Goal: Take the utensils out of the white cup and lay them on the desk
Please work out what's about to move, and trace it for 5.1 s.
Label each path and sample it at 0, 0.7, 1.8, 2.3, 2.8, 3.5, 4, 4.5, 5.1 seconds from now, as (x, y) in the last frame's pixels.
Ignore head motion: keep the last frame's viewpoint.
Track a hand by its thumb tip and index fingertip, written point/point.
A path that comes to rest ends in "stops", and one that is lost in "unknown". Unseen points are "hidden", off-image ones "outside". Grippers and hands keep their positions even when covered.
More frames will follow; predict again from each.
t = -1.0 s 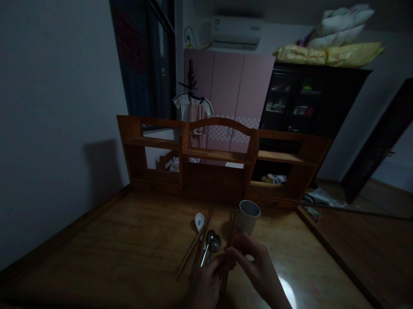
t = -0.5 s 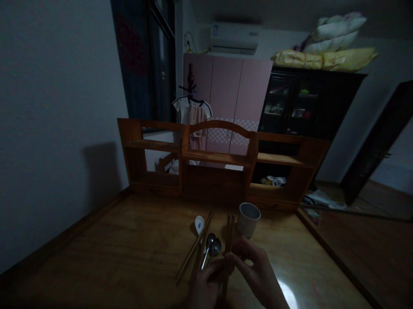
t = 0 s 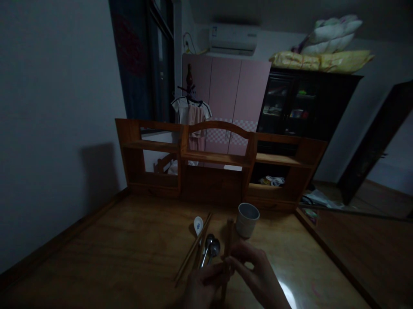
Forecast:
bunch of wooden chopsticks: (228, 258) (229, 262) (228, 260) (227, 259) (228, 258) (227, 259) (227, 259) (230, 262) (258, 253)
right hand: (229, 258)/(230, 261) (230, 262)/(231, 265) (230, 263)/(231, 265) (229, 260)/(232, 263) (229, 261)/(230, 263) (227, 260)/(229, 265) (228, 262)/(230, 266) (230, 262)/(232, 270) (263, 237)/(262, 242)

